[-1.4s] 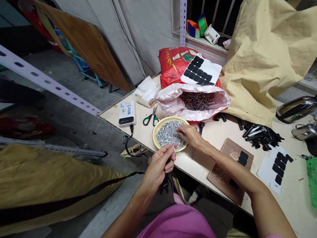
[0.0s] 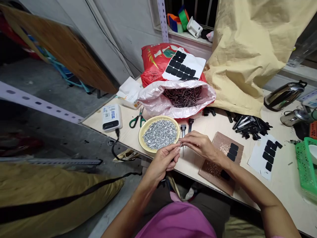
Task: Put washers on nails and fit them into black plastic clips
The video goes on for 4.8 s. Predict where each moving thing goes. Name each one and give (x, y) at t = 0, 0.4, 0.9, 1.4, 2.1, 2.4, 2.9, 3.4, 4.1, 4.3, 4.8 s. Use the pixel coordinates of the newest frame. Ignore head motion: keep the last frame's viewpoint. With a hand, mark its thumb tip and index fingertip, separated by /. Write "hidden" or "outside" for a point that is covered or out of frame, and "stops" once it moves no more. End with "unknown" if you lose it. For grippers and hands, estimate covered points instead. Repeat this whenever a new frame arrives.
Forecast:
black plastic clip with nail: (166, 175) (171, 165) (185, 153) (209, 161) (241, 156) (238, 161) (241, 158) (237, 166) hidden hidden hidden
black plastic clip with nail: (190, 126) (190, 126) (190, 126) (190, 126) (190, 126) (190, 126) (190, 126) (190, 126) (190, 126) (199, 137) (199, 153)
small silver washer: (180, 141) (184, 148) hidden hidden hidden hidden hidden hidden hidden hidden hidden
left hand: (183, 148)/(185, 146) (186, 150)/(183, 154) (189, 152)/(190, 155) (213, 143)/(207, 142) (216, 165)/(217, 153) (214, 164)/(217, 152) (214, 164)/(217, 152) (215, 164)/(218, 153) (191, 138)/(187, 137) (193, 145)/(191, 148) (177, 146)/(178, 147)
right hand: (183, 145)/(176, 143) (186, 148)/(182, 150) (187, 151)/(192, 153) (215, 152)/(204, 151) (241, 159)/(236, 161) (239, 165)/(233, 166) (245, 158)/(240, 159) (241, 165)/(236, 165) (194, 185)/(186, 190) (207, 219)/(196, 211) (196, 155)/(187, 153)

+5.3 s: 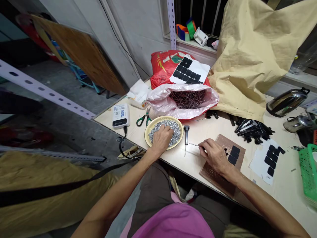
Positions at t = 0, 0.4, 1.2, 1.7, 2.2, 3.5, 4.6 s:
black plastic clip with nail: (204, 148) (199, 141) (192, 137) (195, 139) (203, 143) (228, 156) (225, 156)
small silver washer: hidden (169, 131) (170, 130) (174, 131) (184, 133) (215, 145) (218, 148)
left hand: (171, 132)/(172, 136) (170, 130)/(171, 131) (172, 128)/(169, 129) (177, 128)/(172, 130) (187, 129)/(182, 131) (218, 142)/(212, 143) (221, 148)/(217, 148)
right hand: (201, 145)/(198, 147) (189, 137)/(186, 136) (178, 135)/(176, 132) (182, 135)/(181, 136) (193, 134)/(192, 139) (222, 148)/(218, 150) (218, 148)/(216, 150)

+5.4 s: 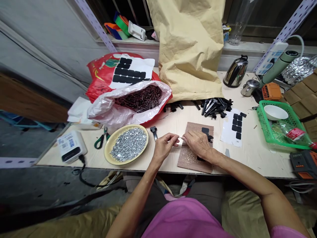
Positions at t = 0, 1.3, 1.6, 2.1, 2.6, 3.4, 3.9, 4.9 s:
black plastic clip with nail: (195, 139) (192, 141) (191, 141) (197, 142) (217, 133) (216, 135) (211, 168) hidden
black plastic clip with nail: (155, 133) (155, 133) (155, 133) (155, 133) (155, 133) (155, 133) (155, 133) (171, 158)
left hand: (180, 136)/(178, 139) (180, 137)/(178, 144) (180, 138)/(178, 140) (184, 136)/(182, 140) (192, 145)/(190, 134) (191, 146)/(189, 135) (176, 142)/(173, 133) (165, 170)/(165, 173)
right hand: (181, 137)/(184, 138) (182, 140)/(181, 137) (183, 139)/(183, 140) (191, 141)/(190, 141) (215, 135)/(213, 138) (214, 131)/(214, 134) (207, 164)/(206, 169) (168, 169)/(157, 171)

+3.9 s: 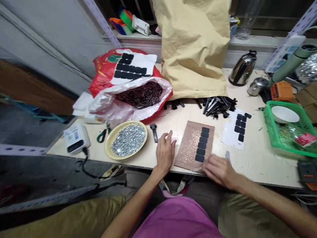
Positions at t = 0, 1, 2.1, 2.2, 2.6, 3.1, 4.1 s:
black plastic clip with nail: (155, 132) (166, 156) (168, 136) (165, 135) (160, 135) (164, 134) (176, 135)
small silver washer: hidden hidden hidden (121, 133) (129, 133) (135, 133) (158, 134)
left hand: (174, 141)/(171, 131) (157, 169)/(158, 172) (124, 135)/(124, 138) (123, 132)/(123, 136) (124, 129)/(129, 133) (132, 130)/(135, 133) (159, 131)/(156, 133)
right hand: (202, 166)/(202, 171) (161, 169)/(149, 169) (153, 135)/(152, 135) (150, 134)/(149, 134) (143, 133)/(144, 134) (150, 134)/(152, 135) (168, 133)/(168, 134)

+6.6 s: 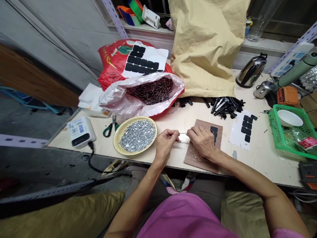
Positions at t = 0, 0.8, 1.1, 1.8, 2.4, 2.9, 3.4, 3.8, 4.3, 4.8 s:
black plastic clip with nail: (194, 136) (223, 131) (227, 132) (223, 139) (219, 145) (221, 137) (197, 190) hidden hidden hidden
left hand: (180, 131)/(177, 133) (192, 142)/(192, 133) (200, 148)/(201, 137) (198, 148)/(202, 137) (198, 148)/(202, 137) (199, 147)/(202, 137) (200, 145)/(202, 137) (178, 139)/(181, 132) (181, 135)/(184, 128) (180, 123)/(183, 121)
right hand: (188, 132)/(189, 134) (218, 132)/(215, 131) (224, 132)/(222, 132) unknown

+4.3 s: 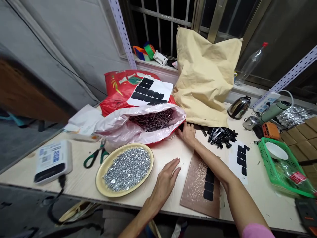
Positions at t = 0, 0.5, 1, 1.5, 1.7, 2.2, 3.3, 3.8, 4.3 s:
bunch of black plastic clips: hidden (186, 138) (182, 151) (168, 157) (175, 153) (177, 151) (133, 178) (106, 181) (128, 175)
thin dark nail: hidden (178, 141) (178, 141) (178, 141) hidden hidden hidden hidden (181, 153)
left hand: (178, 168)/(181, 159) (179, 155)/(180, 151) (185, 148)/(187, 148) (179, 151)/(176, 149) (182, 148)/(179, 143) (182, 147)/(181, 146) (154, 173)/(149, 167) (130, 176)/(126, 169) unknown
right hand: (178, 129)/(183, 125) (191, 141)/(189, 138) (190, 156)/(188, 149) (189, 138)/(186, 138) (182, 152)/(180, 151) (190, 148)/(188, 142) (165, 166)/(159, 165) (172, 142)/(169, 142) (183, 150)/(184, 138)

